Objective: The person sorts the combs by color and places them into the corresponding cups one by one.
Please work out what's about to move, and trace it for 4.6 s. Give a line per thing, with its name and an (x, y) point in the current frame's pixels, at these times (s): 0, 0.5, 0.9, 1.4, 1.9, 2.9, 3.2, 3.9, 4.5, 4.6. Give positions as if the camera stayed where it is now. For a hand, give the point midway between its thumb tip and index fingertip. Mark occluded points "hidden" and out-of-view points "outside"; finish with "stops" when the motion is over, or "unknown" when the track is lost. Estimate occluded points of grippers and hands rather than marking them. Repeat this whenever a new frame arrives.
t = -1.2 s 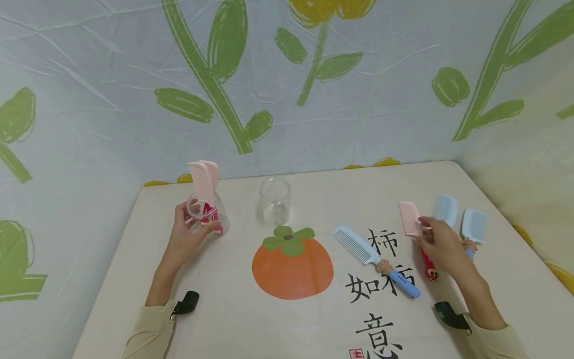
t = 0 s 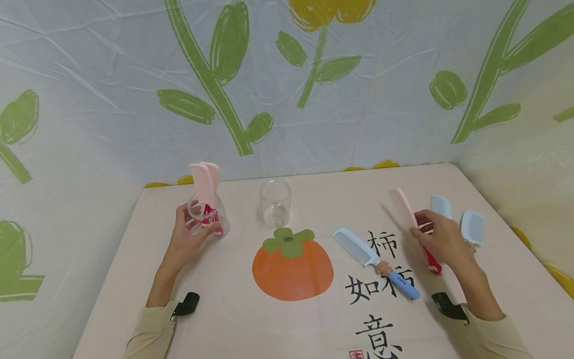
pink comb with magenta handle: (416, 230) (410, 212) (403, 203) (394, 194) (384, 187) (345, 181) (336, 180) (307, 178) (279, 179) (275, 179)
right hand: (421, 223) (422, 210) (417, 201) (408, 190) (395, 184) (361, 178) (352, 177) (324, 173) (295, 176) (290, 177)

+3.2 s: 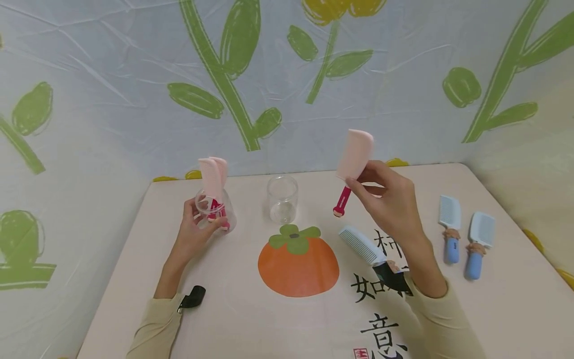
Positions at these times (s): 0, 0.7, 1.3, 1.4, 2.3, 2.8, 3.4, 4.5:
pink comb with magenta handle: (351, 175) (321, 173) (292, 175) (287, 175) (254, 174) (239, 171) (226, 166) (210, 183)
right hand: (361, 174) (333, 170) (303, 172) (299, 173) (265, 173) (252, 169) (238, 164) (220, 178)

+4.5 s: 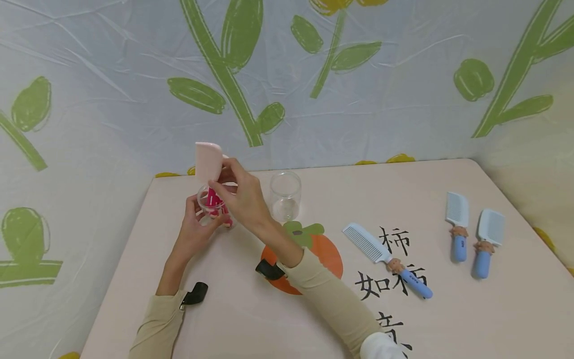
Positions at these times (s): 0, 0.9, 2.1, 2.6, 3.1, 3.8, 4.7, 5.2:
pink comb with magenta handle: (212, 181) (211, 190) (215, 198) stops
right hand: (222, 176) (221, 188) (232, 194) (233, 194) (236, 197) (256, 203) (290, 205) (313, 206)

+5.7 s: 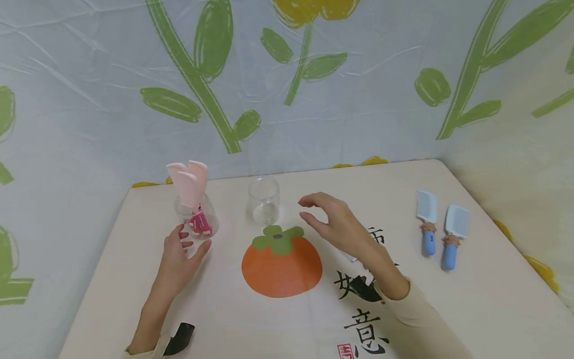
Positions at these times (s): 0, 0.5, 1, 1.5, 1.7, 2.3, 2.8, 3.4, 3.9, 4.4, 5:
light blue wide-tooth comb: (361, 258) (361, 258) (361, 258) (361, 258) (361, 258) (361, 258) (361, 258) (363, 258) (362, 257) (357, 248) (346, 229)
left hand: (203, 235) (222, 239) (243, 233) (256, 225) (260, 222) (266, 214) (270, 207) stops
right hand: (310, 211) (329, 217) (346, 223) (356, 229) (359, 232) (364, 240) (370, 247) (367, 252) (365, 253) (363, 244) (356, 227)

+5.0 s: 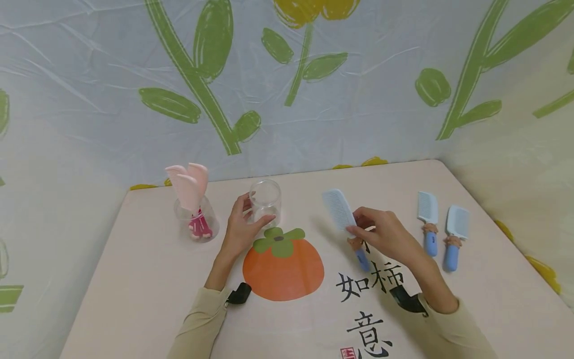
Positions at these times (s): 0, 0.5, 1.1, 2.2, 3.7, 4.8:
light blue wide-tooth comb: (348, 230) (338, 218) (330, 197) (312, 159) (281, 159) (272, 179)
right hand: (358, 228) (349, 218) (342, 196) (323, 163) (292, 161) (284, 177)

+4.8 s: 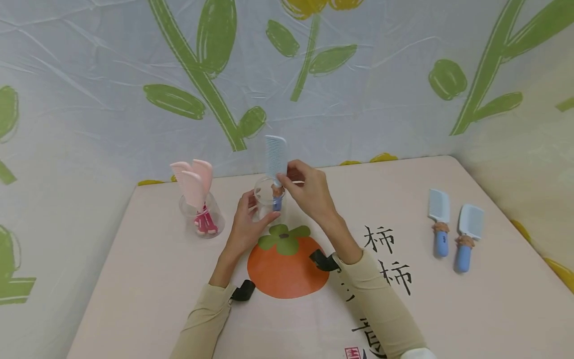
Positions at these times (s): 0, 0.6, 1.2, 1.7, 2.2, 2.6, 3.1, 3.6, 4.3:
light blue wide-tooth comb: (277, 177) (272, 183) (274, 182) (274, 182) (272, 182) (262, 188) stops
right hand: (289, 174) (283, 180) (289, 178) (290, 180) (291, 180) (294, 179) (308, 175) (325, 172) (356, 177)

